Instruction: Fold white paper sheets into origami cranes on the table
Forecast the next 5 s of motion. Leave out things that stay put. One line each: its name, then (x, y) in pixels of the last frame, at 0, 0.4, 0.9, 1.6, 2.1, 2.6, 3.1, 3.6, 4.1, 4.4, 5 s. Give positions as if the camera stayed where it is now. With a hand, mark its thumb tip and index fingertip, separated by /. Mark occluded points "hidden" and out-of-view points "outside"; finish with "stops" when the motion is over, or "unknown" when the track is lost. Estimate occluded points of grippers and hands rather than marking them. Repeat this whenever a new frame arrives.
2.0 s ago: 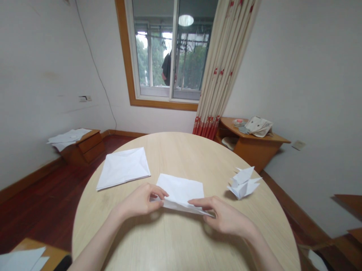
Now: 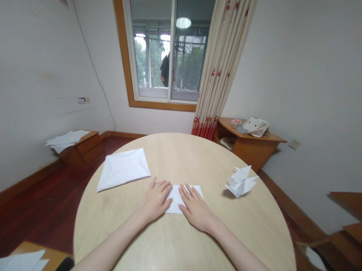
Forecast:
left hand: (171, 198)/(175, 187) (176, 208)/(177, 189) (176, 212)/(176, 189) (166, 215)/(171, 190) (159, 215)/(166, 189) (156, 215)/(165, 189) (156, 215)/(165, 189) (155, 214)/(164, 187) (165, 215)/(168, 182) (166, 213)/(168, 182) (164, 211)/(167, 181)
right hand: (179, 205)/(178, 190) (180, 206)/(177, 189) (181, 211)/(179, 189) (192, 211)/(188, 190) unknown

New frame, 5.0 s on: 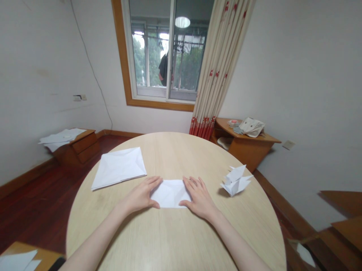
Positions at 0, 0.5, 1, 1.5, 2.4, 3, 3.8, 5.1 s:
white square paper sheet: (172, 193) (173, 192) (174, 193) (174, 196) (172, 213) (171, 213) (170, 211) (173, 215)
left hand: (160, 210)/(163, 180) (163, 205)/(167, 176) (162, 196)/(169, 179) (166, 203)/(171, 196) (162, 252)/(170, 238) (168, 246)/(173, 227) (162, 240)/(169, 219) (154, 265)/(167, 218)
right hand: (179, 203)/(182, 178) (181, 197)/(184, 172) (189, 189)/(184, 175) (193, 207)/(183, 196) (187, 248)/(179, 246) (185, 211)/(177, 207) (183, 218)/(176, 203) (185, 257)/(180, 221)

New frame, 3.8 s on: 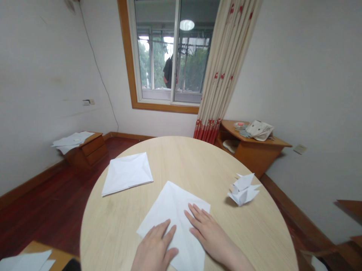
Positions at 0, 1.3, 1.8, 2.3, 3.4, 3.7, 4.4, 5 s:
white square paper sheet: (176, 220) (180, 224) (179, 225) (179, 226) (179, 213) (179, 214) (181, 237) (180, 233)
left hand: (170, 251)/(176, 228) outside/(174, 228) (164, 254)/(173, 241) (164, 246)/(170, 245) (162, 209)/(160, 219) (164, 202)/(165, 189) (173, 230)/(177, 214) outside/(177, 248)
right hand: (190, 228)/(183, 212) (193, 270)/(187, 231) (195, 262)/(187, 241) (204, 249)/(191, 244) (197, 212)/(202, 223) (195, 205)/(193, 209) (196, 230)/(192, 223) outside/(188, 250)

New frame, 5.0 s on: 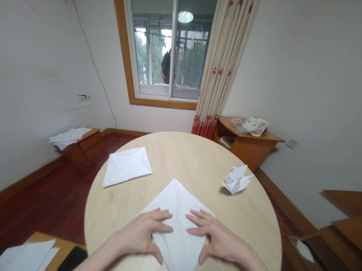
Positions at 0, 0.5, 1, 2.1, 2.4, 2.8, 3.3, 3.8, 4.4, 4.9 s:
white square paper sheet: (178, 218) (177, 211) (178, 202) (179, 195) (178, 196) (177, 196) (177, 195) (172, 190) (167, 189) (167, 189)
left hand: (165, 269)/(174, 230) (165, 222)/(169, 228) (166, 201)/(166, 196) (178, 196)/(179, 186) (178, 198)/(179, 187) (176, 199)/(177, 190) (174, 198)/(176, 190) (171, 198)/(178, 192) (177, 201)/(180, 191) (176, 201)/(181, 191)
right hand: (197, 268)/(185, 232) (194, 235)/(190, 233) (192, 201)/(196, 208) (190, 186)/(190, 187) (186, 193)/(179, 189) (183, 197)/(178, 191) (183, 198)/(179, 190) (188, 196)/(184, 187) (196, 197)/(198, 197) (198, 198)/(200, 196)

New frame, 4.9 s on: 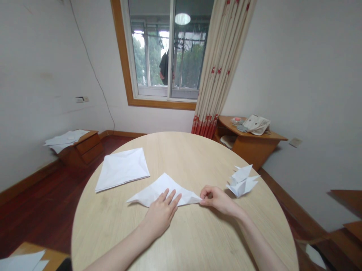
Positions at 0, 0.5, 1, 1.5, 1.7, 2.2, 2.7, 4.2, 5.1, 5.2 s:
white square paper sheet: (166, 193) (166, 193) (167, 194) (169, 194) (171, 192) (179, 188) stops
left hand: (176, 207)/(181, 195) (176, 207)/(180, 196) (173, 203)/(179, 194) (171, 201)/(177, 193) (172, 200)/(176, 193) (163, 190)/(166, 182) (158, 191)/(157, 177) (154, 198)/(159, 182) (171, 197)/(176, 185) (173, 200)/(177, 186)
right hand: (200, 203)/(202, 200) (200, 197)/(202, 199) (194, 201)/(189, 190) (203, 201)/(185, 191) (206, 201)/(188, 192) (196, 194)/(192, 188) (186, 197)/(177, 187) (177, 205)/(171, 194) (186, 195)/(179, 184) (185, 195)/(180, 184)

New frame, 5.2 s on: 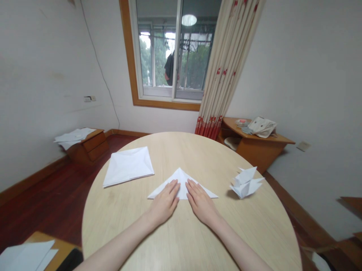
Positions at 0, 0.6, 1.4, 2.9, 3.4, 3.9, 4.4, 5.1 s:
left hand: (177, 198)/(181, 185) (177, 198)/(181, 187) (177, 199)/(171, 182) (167, 195)/(169, 178) (166, 195)/(170, 177) (163, 189)/(169, 173) (166, 182)/(167, 170) (169, 195)/(175, 186)
right hand: (189, 194)/(184, 183) (187, 196)/(185, 183) (191, 196)/(197, 183) (201, 191)/(197, 183) (196, 191)/(195, 182) (198, 187)/(195, 179) (202, 183)/(198, 186) (198, 187)/(193, 189)

